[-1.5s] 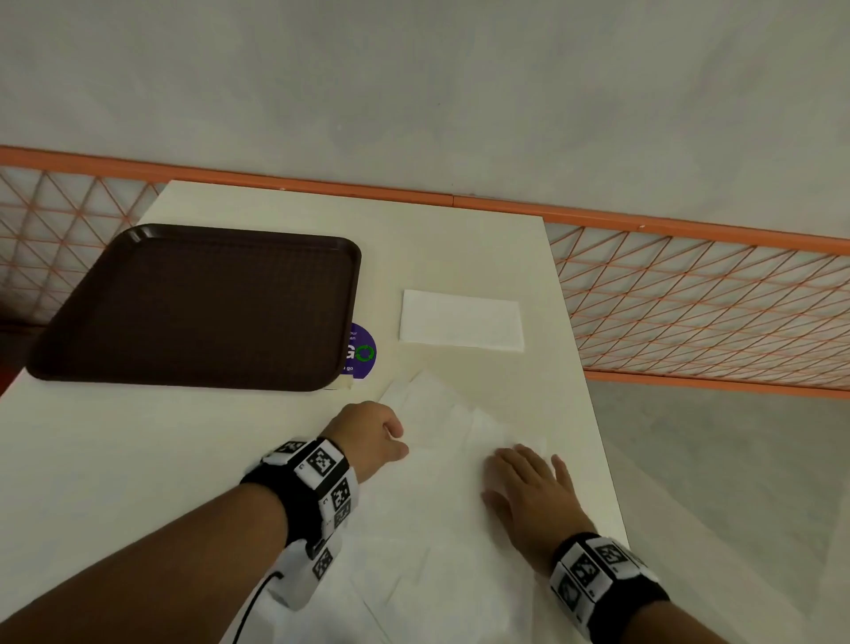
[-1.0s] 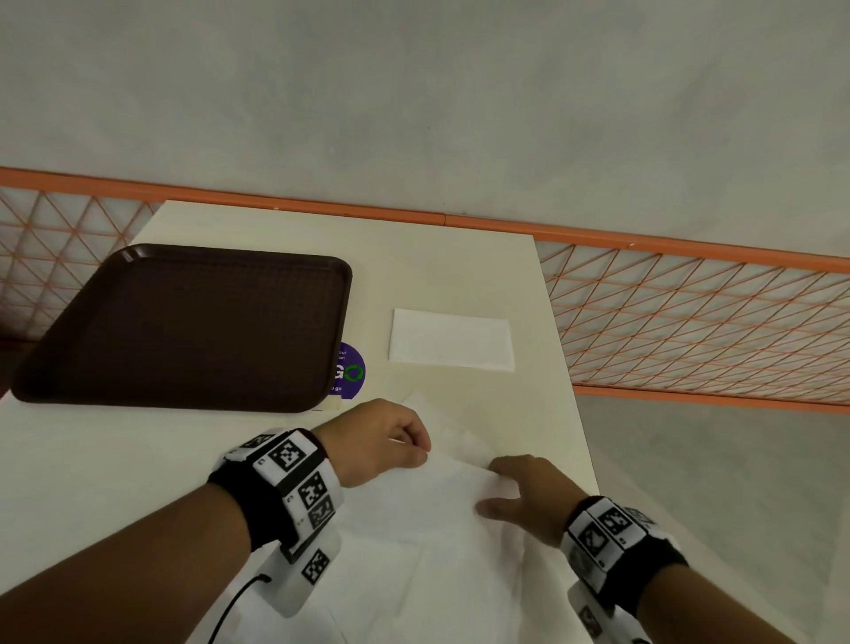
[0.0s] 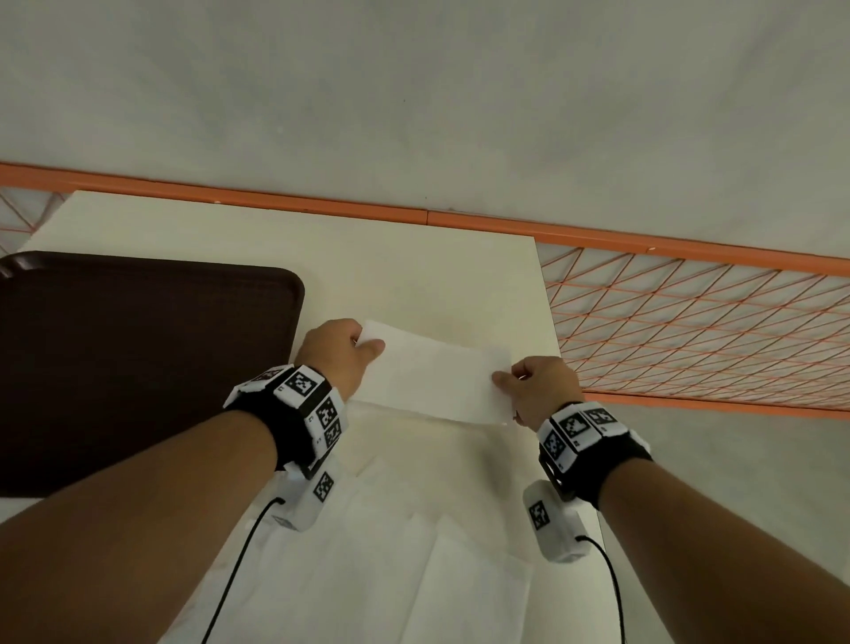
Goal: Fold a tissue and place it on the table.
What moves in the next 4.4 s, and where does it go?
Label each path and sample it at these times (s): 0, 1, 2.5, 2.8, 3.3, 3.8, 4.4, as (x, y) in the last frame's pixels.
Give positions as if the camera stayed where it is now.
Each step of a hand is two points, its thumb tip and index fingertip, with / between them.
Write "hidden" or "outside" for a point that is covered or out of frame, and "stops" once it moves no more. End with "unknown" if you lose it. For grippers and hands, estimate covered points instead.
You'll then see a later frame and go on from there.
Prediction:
white paper tissue: (418, 584) (418, 584) (401, 545) (375, 568) (362, 589) (384, 572) (388, 620)
left hand: (378, 339)/(353, 355) (373, 424)/(361, 426) (387, 542)/(388, 534) (265, 550)/(272, 534) outside/(264, 600) (240, 621)/(247, 616) (281, 618)/outside
right hand: (495, 372)/(503, 383) (466, 438)/(483, 446) outside/(502, 624) outside/(439, 613) outside outside outside/(328, 622)

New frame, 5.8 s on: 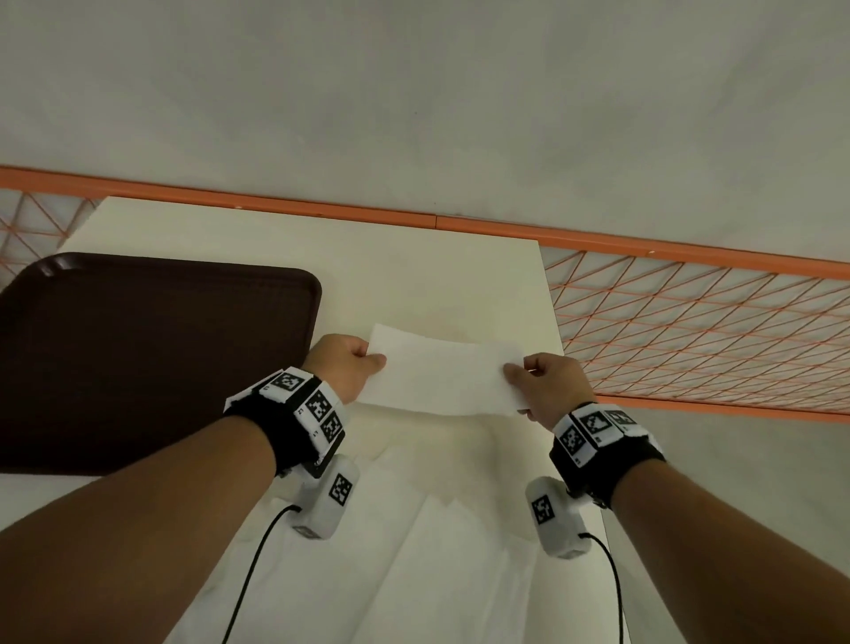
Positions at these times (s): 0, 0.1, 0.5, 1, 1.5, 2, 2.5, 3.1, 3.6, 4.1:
white paper tissue: (392, 564) (392, 564) (392, 564) (392, 564) (392, 564) (392, 564) (392, 564) (370, 594) (381, 570) (380, 549)
left hand: (383, 358)/(370, 377) (383, 350)/(366, 365) (383, 351)/(368, 365) (383, 349)/(355, 361) (441, 522)/(447, 481) (434, 551)/(438, 508) (430, 559)/(430, 519) (433, 573)/(442, 530) (310, 510)/(323, 487) (231, 556)/(258, 540)
right hand: (506, 364)/(511, 377) (503, 360)/(509, 370) (494, 361)/(509, 372) (499, 357)/(527, 357) (461, 534)/(478, 535) outside/(446, 629) outside/(445, 616) outside/(486, 608) (441, 622)/(456, 580) (423, 633)/(439, 572)

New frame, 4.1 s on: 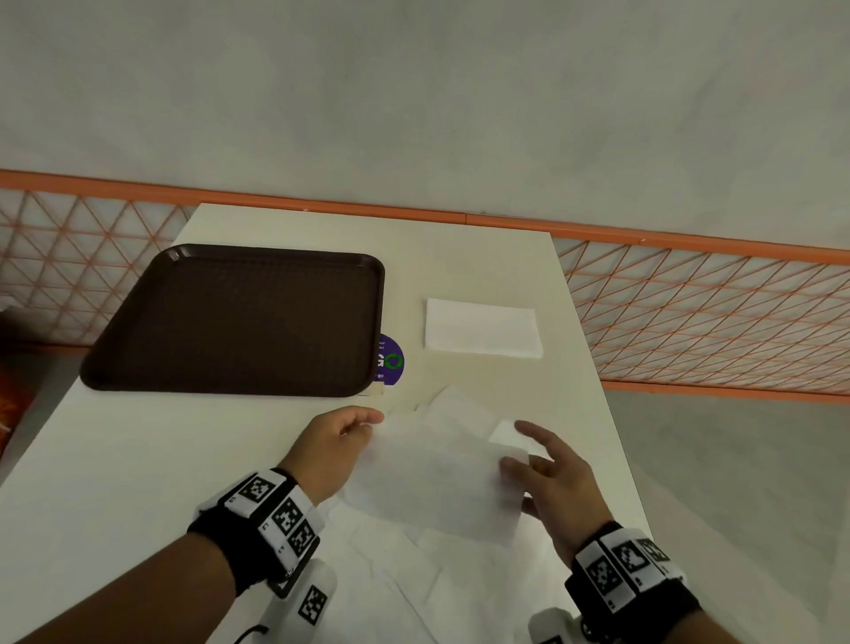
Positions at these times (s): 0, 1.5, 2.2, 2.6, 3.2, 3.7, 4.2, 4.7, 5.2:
white paper tissue: (436, 478) (454, 505) (461, 504) (460, 487) (487, 375) (479, 326) stops
left hand: (366, 425)/(384, 415) (395, 458)/(393, 468) (404, 466)/(394, 462) (449, 447)/(446, 459) (436, 342)/(426, 362) (439, 300)/(426, 308) (516, 410)/(509, 397) (505, 443)/(511, 419) (512, 404)/(505, 402)
right hand: (503, 466)/(510, 431) (408, 529)/(413, 468) (494, 530)/(507, 500) (490, 491)/(494, 465) (530, 357)/(540, 369) (521, 313)/(533, 317) (525, 326)/(541, 327) (518, 496)/(539, 494) (555, 482)/(572, 479)

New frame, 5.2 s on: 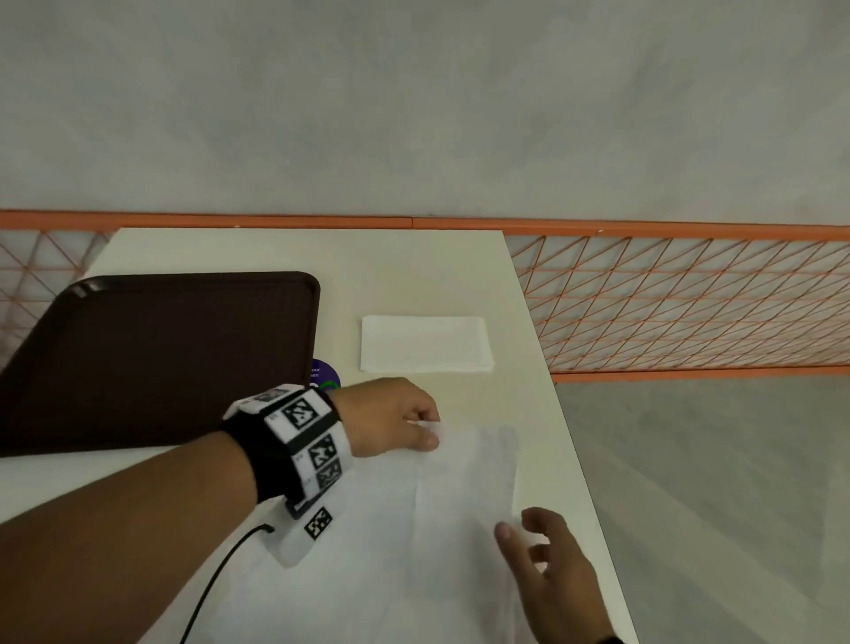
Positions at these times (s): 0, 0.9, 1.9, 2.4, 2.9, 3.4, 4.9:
white paper tissue: (418, 524) (379, 516) (392, 538) (407, 540) (405, 536) (407, 531) (422, 343)
left hand: (438, 440)/(433, 437) (306, 490)/(310, 464) (372, 524)/(376, 520) (374, 548)/(346, 533) (364, 503)/(350, 489) (345, 497)/(347, 497) (417, 372)/(412, 370)
right hand: (491, 525)/(513, 516) (443, 523)/(446, 497) (401, 539)/(405, 515) (452, 523)/(462, 519) (432, 510)/(443, 488) (459, 486)/(466, 491) (463, 336)/(482, 333)

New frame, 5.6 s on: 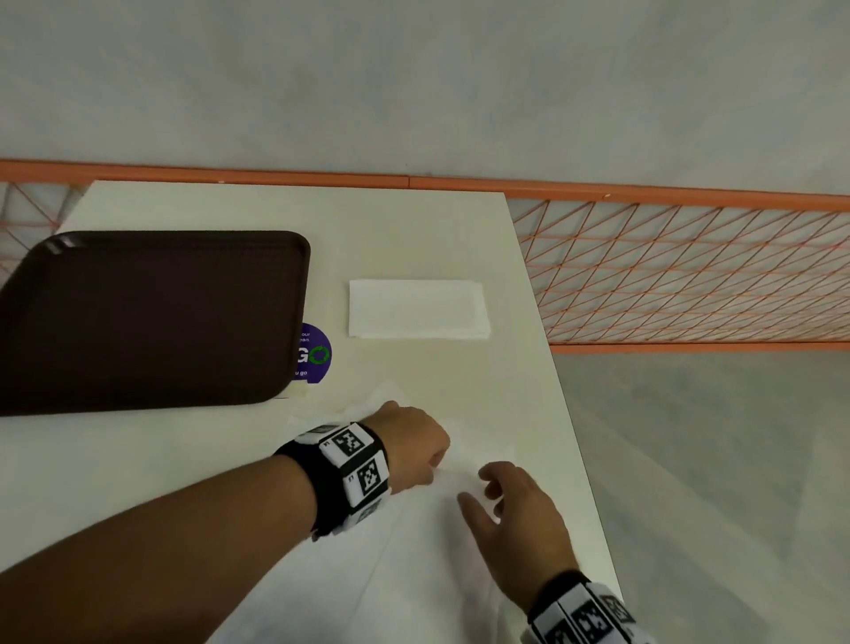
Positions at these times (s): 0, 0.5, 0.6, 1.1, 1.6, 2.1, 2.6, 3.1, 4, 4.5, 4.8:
white paper tissue: (398, 551) (361, 542) (367, 532) (376, 496) (364, 479) (362, 508) (372, 474) (373, 512) (380, 507) (415, 477) (420, 402)
left hand: (434, 471)/(428, 466) (367, 434)/(366, 439) (353, 423)/(353, 433) (338, 397)/(343, 403) (275, 417)/(284, 401) (289, 473)/(294, 450) (285, 438)/(294, 442) (313, 467)/(308, 472) (319, 463)/(314, 476) (333, 446)/(331, 456) (346, 382)/(346, 398)
right hand: (457, 491)/(473, 468) (423, 553)/(450, 568) (424, 559)/(437, 568) (445, 535)/(458, 565) (441, 463)/(437, 449) (427, 491)/(428, 477) (446, 458)/(449, 462) (426, 477)/(429, 471) (436, 504)/(445, 447) (463, 444)/(463, 449) (460, 379)/(467, 393)

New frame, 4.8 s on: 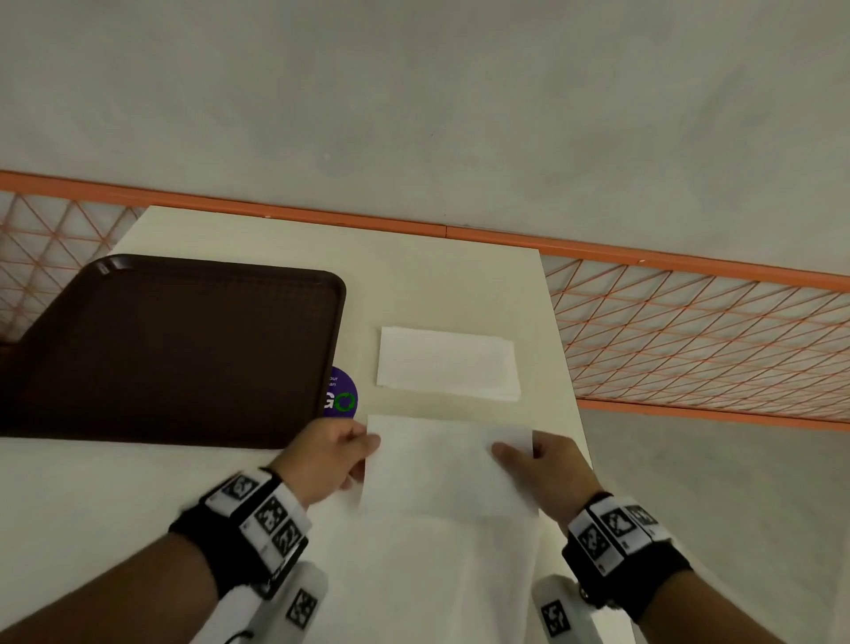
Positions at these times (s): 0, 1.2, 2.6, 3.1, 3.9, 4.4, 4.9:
white paper tissue: (448, 467) (446, 360) stops
white paper tissue: hidden (409, 536) (391, 557) (387, 579) (393, 551) (403, 558) (400, 547)
left hand: (375, 438)/(374, 456) (419, 418)/(409, 414) (395, 471)/(387, 468) (343, 445)/(338, 492) (332, 521)/(340, 496) (323, 520)/(329, 522) (358, 525)/(353, 501)
right hand: (491, 447)/(497, 462) (485, 405)/(503, 405) (459, 594)/(455, 573) (443, 592)/(433, 584) (468, 545)/(474, 525) (487, 578)/(492, 589) (453, 539)/(454, 503)

